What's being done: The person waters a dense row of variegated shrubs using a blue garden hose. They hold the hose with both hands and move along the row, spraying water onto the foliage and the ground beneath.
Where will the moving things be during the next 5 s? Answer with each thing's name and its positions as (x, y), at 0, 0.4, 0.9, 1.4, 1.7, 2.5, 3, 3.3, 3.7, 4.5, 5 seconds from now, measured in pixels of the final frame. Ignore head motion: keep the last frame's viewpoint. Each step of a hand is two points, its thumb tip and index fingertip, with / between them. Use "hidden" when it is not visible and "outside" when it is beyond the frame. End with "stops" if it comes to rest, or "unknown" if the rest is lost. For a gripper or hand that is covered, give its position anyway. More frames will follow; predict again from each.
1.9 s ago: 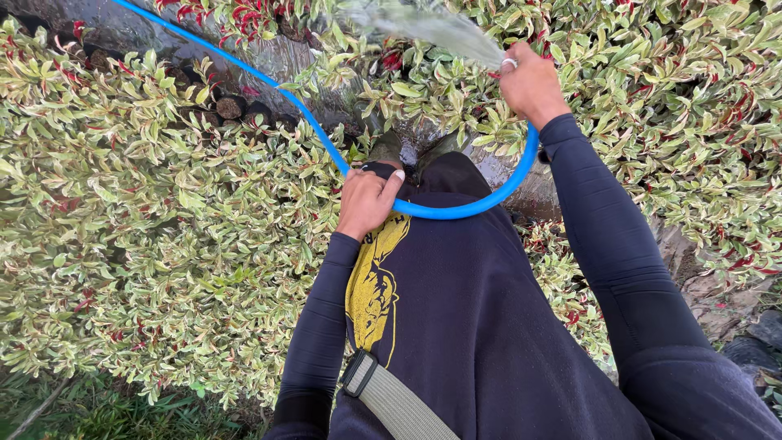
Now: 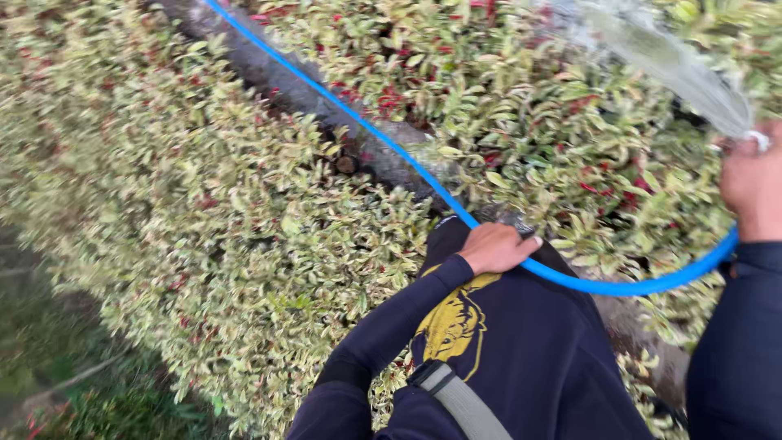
blue garden hose: (574, 284) (582, 291) (568, 283) (490, 266) (467, 266) (457, 254) (521, 259) (520, 261) (449, 250) (480, 240) (487, 240)
left hand: (538, 242)/(504, 256) (557, 252)/(517, 264) (552, 248)/(508, 257) (483, 234)/(460, 256) (455, 230)/(445, 258) (438, 217)/(429, 239) (494, 226)/(467, 245) (485, 216)/(458, 237) (428, 207)/(422, 217) (477, 187)/(454, 208) (485, 183)/(459, 201)

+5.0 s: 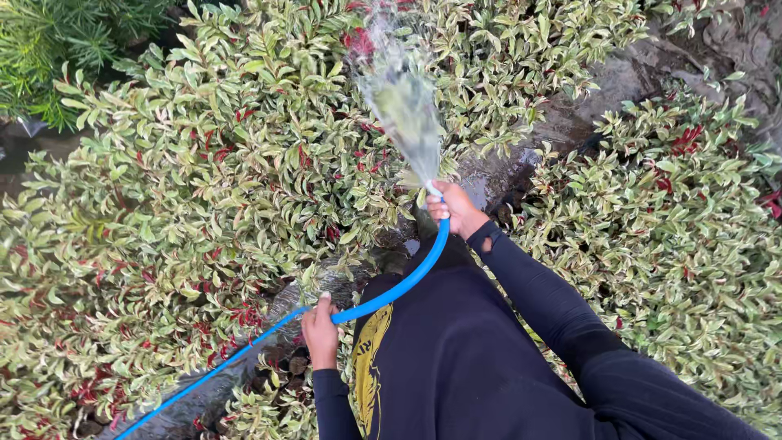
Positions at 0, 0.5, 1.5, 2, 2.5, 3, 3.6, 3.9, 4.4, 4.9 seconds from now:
blue garden hose: (379, 302) (375, 302) (408, 279) (411, 286) (419, 281) (454, 257) (475, 240) (484, 232) (476, 236) (466, 248)
left hand: (323, 295)/(334, 321) (321, 299)/(324, 316) (353, 274)/(356, 290) (356, 277)/(360, 303) (369, 278)/(374, 302) (402, 252)/(403, 282) (418, 238)/(415, 267) (422, 232)/(418, 263) (425, 231)/(418, 256) (417, 243)/(416, 274)
right hand: (433, 182)/(431, 189) (431, 185)/(430, 191) (475, 166)/(473, 172) (448, 173)/(445, 179) (450, 164)/(449, 170) (522, 141)/(521, 144) (572, 130)/(567, 128) (589, 124)/(585, 122) (595, 119)/(589, 119) (557, 125)/(548, 132)

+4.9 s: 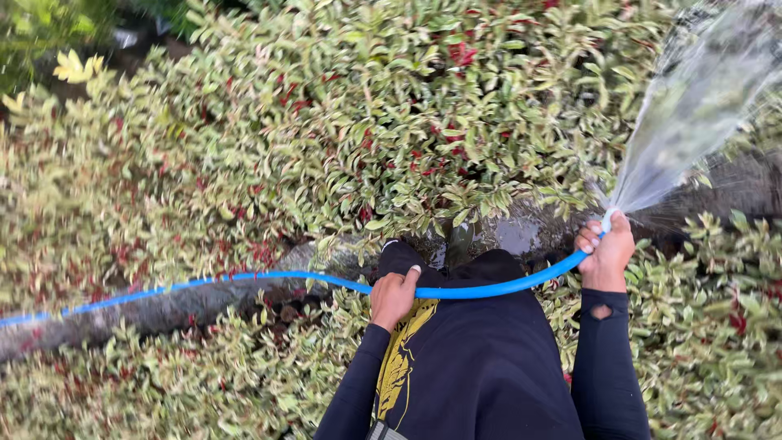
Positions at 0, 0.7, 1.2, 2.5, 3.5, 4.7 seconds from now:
blue garden hose: (464, 293) (439, 300) (465, 291) (441, 288) (409, 293) (390, 301)
left hand: (416, 267)/(404, 295) (389, 278)/(383, 305) (408, 265)/(393, 294) (385, 261)/(370, 287) (360, 272)/(356, 301) (341, 286)/(344, 315)
right hand: (622, 212)/(609, 216) (601, 215)/(584, 223) (644, 222)/(638, 222) (592, 211)/(588, 209) (527, 187)/(519, 193) (485, 177)/(478, 177)

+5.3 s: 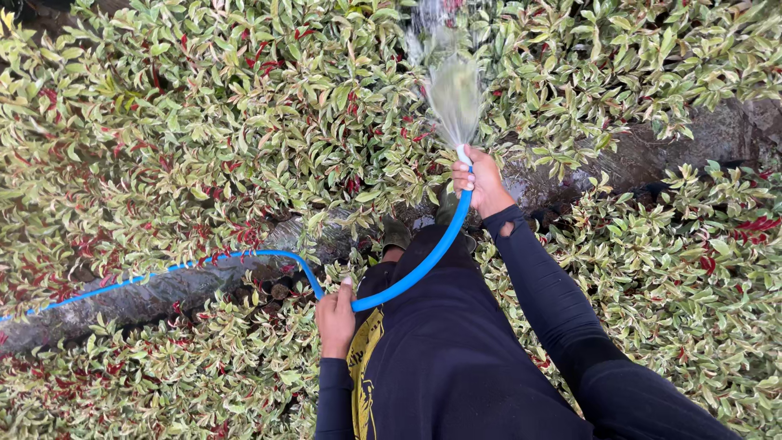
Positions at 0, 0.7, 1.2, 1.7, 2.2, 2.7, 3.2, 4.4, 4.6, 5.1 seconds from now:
blue garden hose: (397, 290) (389, 299) (378, 312) (363, 322) (347, 339) (351, 325) (381, 290) (421, 287) (412, 290) (418, 288)
left hand: (345, 280)/(353, 307) (336, 293)/(345, 319) (320, 305)/(335, 329) (308, 321)/(325, 344) (293, 336)/(312, 357) (295, 324)/(313, 345) (331, 280)/(333, 305) (370, 253)/(357, 278) (358, 254)/(347, 280) (364, 256)/(356, 282)
right hand: (466, 145)/(464, 154) (439, 153)/(435, 159) (412, 163)/(409, 170) (381, 174)/(381, 180) (351, 193)/(351, 199) (370, 183)/(369, 190) (458, 163)/(455, 173) (532, 188)/(527, 185) (512, 190)/(507, 188) (525, 185)/(518, 188)

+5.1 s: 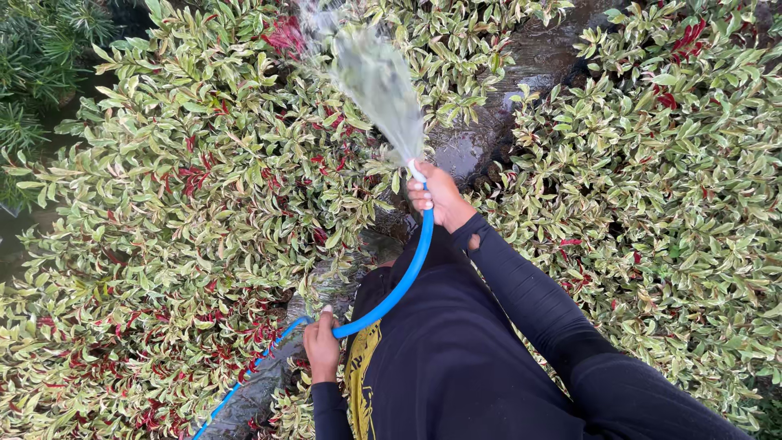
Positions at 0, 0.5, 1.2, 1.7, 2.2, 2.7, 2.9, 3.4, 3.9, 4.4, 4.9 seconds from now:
blue garden hose: (385, 307) (411, 276) (434, 259) (438, 265) (408, 290) (354, 369) (344, 389) (302, 404) (326, 371) (349, 316) (363, 298)
left hand: (325, 308)/(335, 333) (351, 282)/(358, 305) (366, 266)/(369, 291) (372, 272)/(369, 303) (353, 290)/(352, 317) (302, 350)/(301, 376) (293, 362)/(284, 393) (266, 368)/(255, 392) (261, 348)/(261, 371) (332, 311)/(344, 336) (352, 294)/(364, 314)
right hand: (416, 163)/(413, 168) (473, 133)/(468, 130) (527, 120)/(524, 119) (535, 125)/(533, 123) (519, 144)/(516, 145) (511, 216)/(501, 207) (516, 245)/(492, 269) (468, 283)/(461, 273) (488, 236)/(472, 244) (561, 162)/(544, 186) (553, 132)/(543, 152)

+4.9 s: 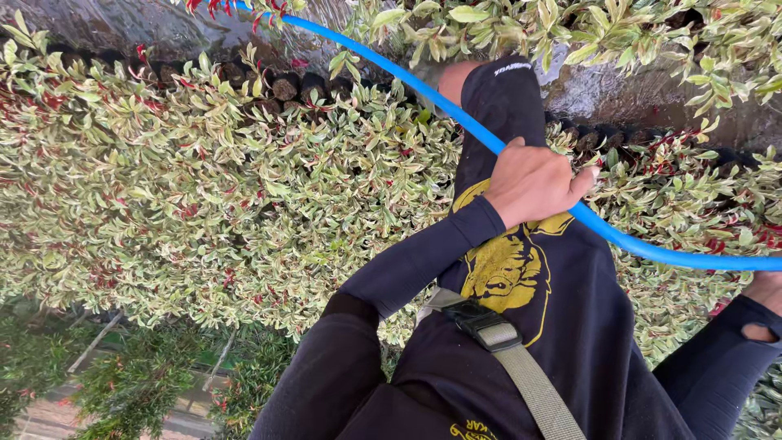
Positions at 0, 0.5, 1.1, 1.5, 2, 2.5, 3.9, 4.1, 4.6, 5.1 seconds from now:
blue garden hose: (489, 139) (478, 128) (510, 206) (550, 207) (579, 192) (598, 209) (604, 225) (599, 227) (587, 236) (578, 241)
left hand: (593, 172)/(548, 189) (591, 167)/(541, 185) (512, 142)/(452, 143) (524, 124)/(460, 125) (544, 101)/(482, 111) (558, 114)/(498, 125) (563, 124)/(505, 132) (563, 127)/(506, 137) (570, 141)/(507, 147) (570, 150)/(508, 154)
right hand: outside outside (739, 241)/(727, 232) outside outside outside outside outside (744, 286)/(744, 281) (717, 292)/(716, 285)

